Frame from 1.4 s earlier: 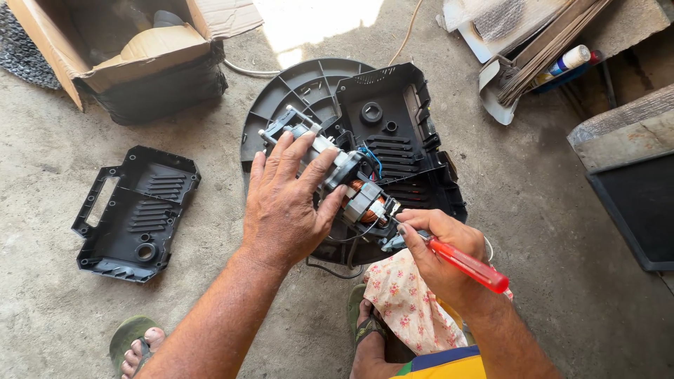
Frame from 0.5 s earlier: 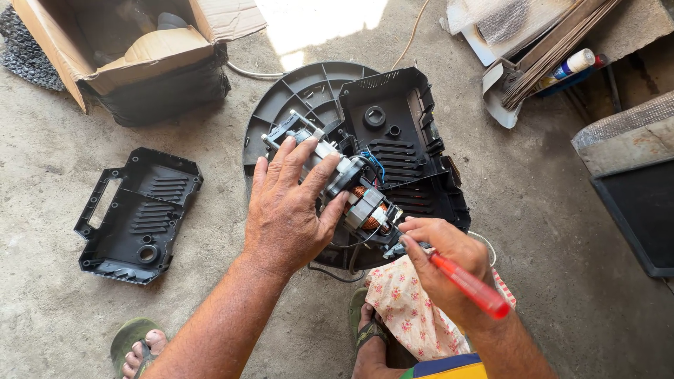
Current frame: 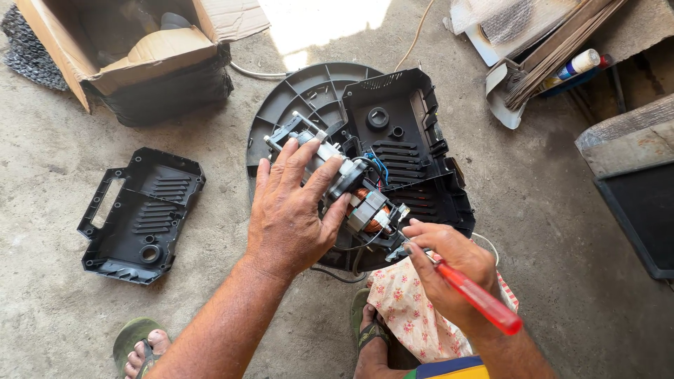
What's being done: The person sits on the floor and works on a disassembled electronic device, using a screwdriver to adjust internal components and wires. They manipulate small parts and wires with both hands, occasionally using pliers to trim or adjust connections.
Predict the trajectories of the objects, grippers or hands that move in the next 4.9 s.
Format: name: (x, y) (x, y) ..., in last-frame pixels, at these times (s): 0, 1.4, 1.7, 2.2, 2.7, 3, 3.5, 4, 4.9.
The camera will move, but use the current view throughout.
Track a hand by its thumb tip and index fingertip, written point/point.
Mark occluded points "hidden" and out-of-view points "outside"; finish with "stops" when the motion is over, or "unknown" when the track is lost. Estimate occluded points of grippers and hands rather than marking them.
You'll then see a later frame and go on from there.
red-handled screwdriver: (463, 286) (439, 206) (434, 209) (436, 205) (435, 204) (427, 205) (391, 217) (379, 222) (363, 225)
electric motor and pump assembly: (337, 181) (339, 185) (337, 184) (337, 184) (331, 183) (326, 187) (324, 204) (310, 216) (297, 217)
left hand: (346, 201)/(336, 161) (345, 200)/(338, 161) (345, 198)/(338, 158) (344, 198)/(335, 158) (342, 197)/(332, 159) (333, 210)/(324, 170) (310, 235)/(315, 195) (321, 280)/(276, 264) (334, 275)/(289, 250)
right hand: (412, 247)/(416, 242) (419, 227)/(401, 212) (416, 231)/(398, 215) (416, 228)/(400, 214) (414, 229)/(398, 215) (408, 229)/(393, 213) (390, 242)/(375, 233) (375, 247)/(363, 247) (352, 264)/(353, 259)

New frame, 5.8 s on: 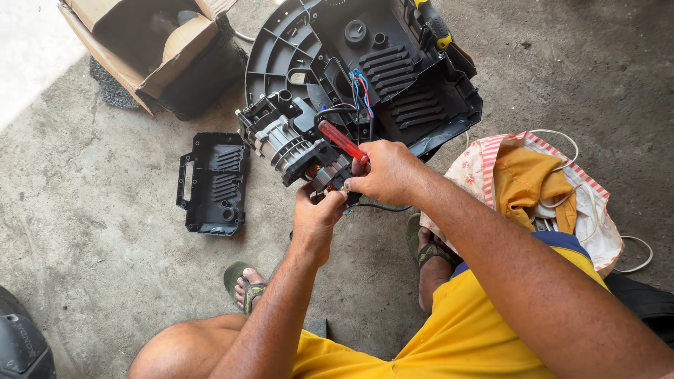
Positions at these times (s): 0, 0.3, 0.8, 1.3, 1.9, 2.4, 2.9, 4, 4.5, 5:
red-handled screwdriver: (348, 145) (350, 146) (349, 146) (354, 148) (341, 155) (337, 155) (337, 155) (348, 152) (346, 149) (352, 138)
electric motor and pump assembly: (295, 153) (296, 153) (294, 151) (297, 154) (303, 153) stops
left hand: (342, 197)/(322, 182) (341, 192)/(321, 182) (344, 193)/(319, 182) (339, 197)/(316, 183) (324, 200)/(329, 176) (326, 207)/(329, 175) (324, 208)/(326, 178) (334, 204)/(323, 180) (334, 202)/(323, 181) (327, 201)/(322, 176)
right hand: (351, 187)/(362, 175) (351, 187)/(362, 176) (352, 186)/(362, 173) (358, 188)/(363, 181) (345, 190)/(350, 188) (345, 188)/(348, 187) (345, 187)/(347, 185) (349, 175)/(353, 182) (348, 174)/(354, 181) (355, 164)/(355, 169)

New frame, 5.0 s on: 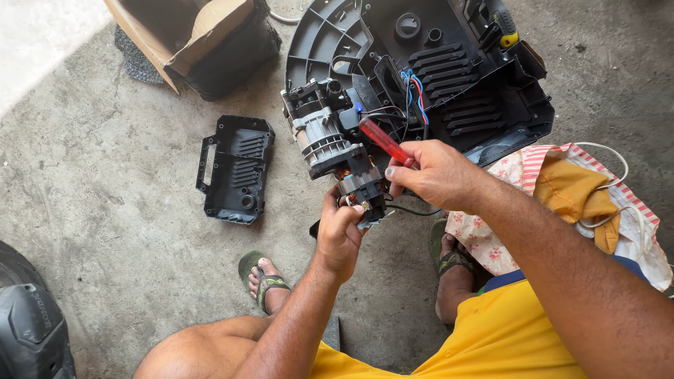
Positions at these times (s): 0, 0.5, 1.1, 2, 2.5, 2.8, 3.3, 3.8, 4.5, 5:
red-handled screwdriver: (390, 145) (402, 143) (403, 149) (476, 72) (455, 79) (442, 84) (420, 93) stops
electric motor and pump assembly: (335, 153) (332, 151) (336, 142) (332, 127) (334, 111) (334, 101) (331, 73) (343, 24) outside outside
left hand: (356, 210)/(348, 180) (362, 209)/(347, 180) (369, 190)/(353, 171) (348, 152)/(361, 143) (372, 112)/(393, 117) (355, 101)/(388, 116) (396, 119)/(342, 22) (393, 21)/outside outside outside
right hand: (390, 173)/(389, 178) (402, 171)/(400, 171) (400, 175)/(399, 176) (477, 98)/(480, 73) (396, 181)/(391, 100) (387, 154)/(393, 91) (391, 91)/(393, 14) (403, 27)/outside (399, 42)/outside (377, 56)/outside

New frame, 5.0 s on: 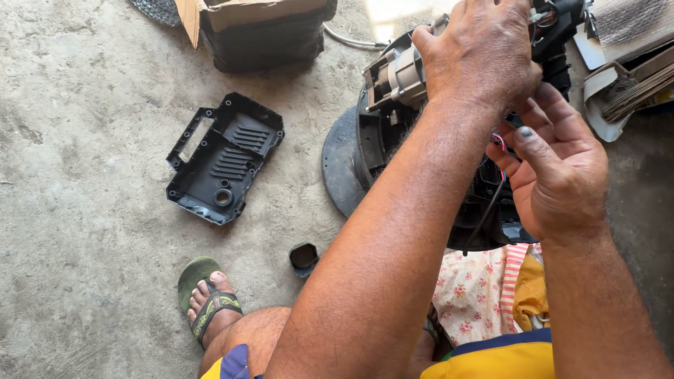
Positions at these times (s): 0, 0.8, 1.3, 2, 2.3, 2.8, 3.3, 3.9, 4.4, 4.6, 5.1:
electric motor and pump assembly: (474, 53) (463, 55) (464, 53) (468, 51) (467, 52) (465, 54) (479, 58) (527, 65) (502, 143) (507, 136) (503, 130)
left hand: (520, 70)/outside (522, 71)/(509, 13) (527, 70)/outside (528, 69)/(513, 10) (532, 67)/(512, 8) (518, 73)/outside (520, 84)/outside (581, 90)/outside (534, 169)/(520, 89) (550, 164)/(550, 81) (554, 145)/(548, 62)
right hand: (523, 133)/(537, 85) (517, 140)/(525, 103) (519, 138)/(524, 100) (510, 137)/(515, 99) (509, 137)/(513, 99) (508, 134)/(510, 96) (524, 144)/(530, 105) (559, 169)/(562, 126) (551, 156)/(536, 131) (569, 144)/(557, 122) (573, 131)/(574, 110)

